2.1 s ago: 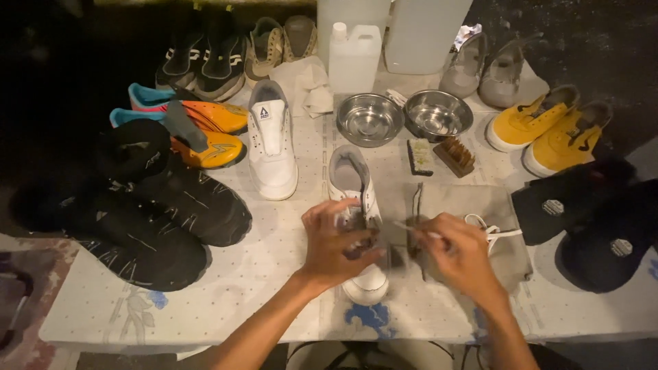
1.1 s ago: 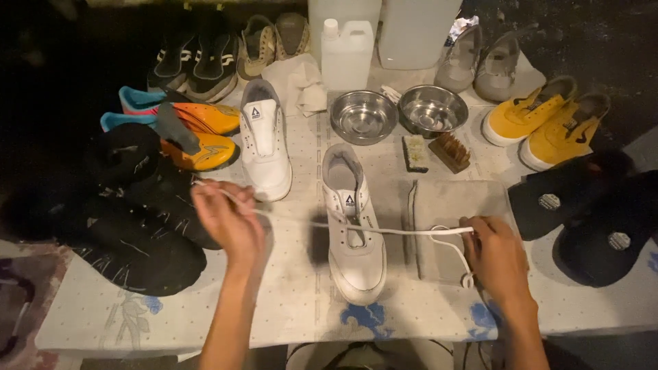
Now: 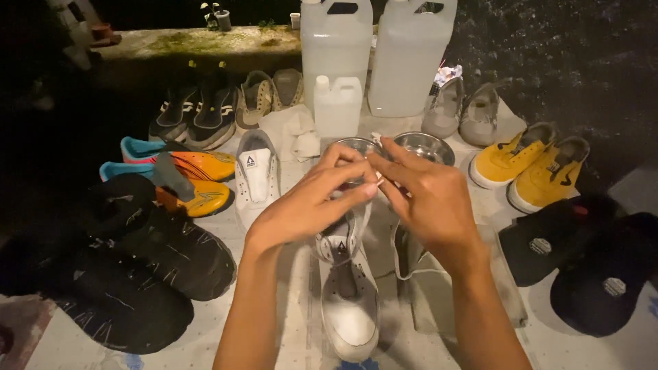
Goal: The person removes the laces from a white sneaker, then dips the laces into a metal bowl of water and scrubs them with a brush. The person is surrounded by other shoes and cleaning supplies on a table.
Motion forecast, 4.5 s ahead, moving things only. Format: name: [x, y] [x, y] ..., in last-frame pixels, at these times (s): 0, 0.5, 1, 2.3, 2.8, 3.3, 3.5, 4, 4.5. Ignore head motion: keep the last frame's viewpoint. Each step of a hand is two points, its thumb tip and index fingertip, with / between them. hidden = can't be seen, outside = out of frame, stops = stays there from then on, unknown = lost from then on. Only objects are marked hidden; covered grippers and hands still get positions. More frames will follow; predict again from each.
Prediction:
white shoelace: [378, 185] [364, 167] [326, 158] [371, 192] [353, 202] [382, 204] [385, 216] [400, 210] [387, 219]
left hand: [375, 188]/[373, 201] [316, 169]/[319, 182] [172, 146]/[179, 160] [343, 130]/[348, 140] [317, 120]/[327, 133] [407, 185]/[407, 196] [410, 192]/[411, 201] [395, 163]/[400, 152] [398, 184]/[403, 179]
right hand: [380, 181]/[370, 155] [408, 184]/[401, 167] [449, 185]/[446, 184] [396, 253]/[374, 242] [382, 266]/[385, 265] [405, 157]/[394, 146] [416, 148]/[406, 143] [397, 172]/[421, 156] [386, 194]/[397, 169]

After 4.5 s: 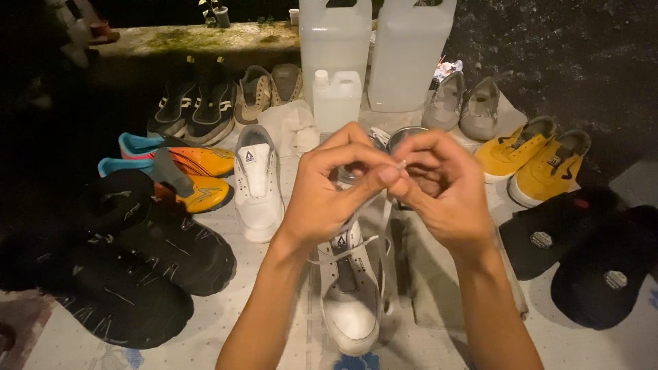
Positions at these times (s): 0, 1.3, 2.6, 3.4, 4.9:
white shoelace: [385, 211] [362, 207] [391, 187] [366, 206] [394, 187]
left hand: [396, 174]/[400, 169] [243, 109]/[250, 114] [367, 148]/[383, 151] [350, 141]/[364, 150] [371, 172]/[394, 118]
right hand: [384, 185]/[395, 160] [494, 219]/[488, 187] [367, 191]/[378, 206] [349, 213]/[364, 217] [403, 191]/[398, 200]

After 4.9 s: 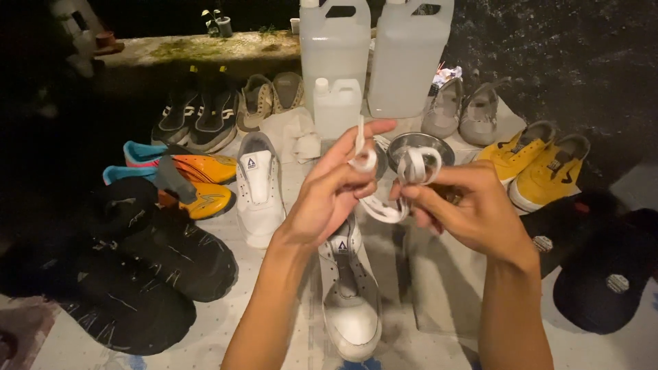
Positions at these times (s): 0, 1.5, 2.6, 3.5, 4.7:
white shoelace: [393, 190] [366, 183] [372, 141] [381, 154] [397, 142]
left hand: [371, 175]/[392, 123] [373, 154]/[417, 145] [391, 163]/[387, 141] [364, 136]/[379, 135] [378, 164]/[363, 139]
right hand: [402, 194]/[397, 203] [375, 204]/[375, 153] [392, 154]/[384, 177] [361, 188]/[373, 107] [401, 149]/[395, 143]

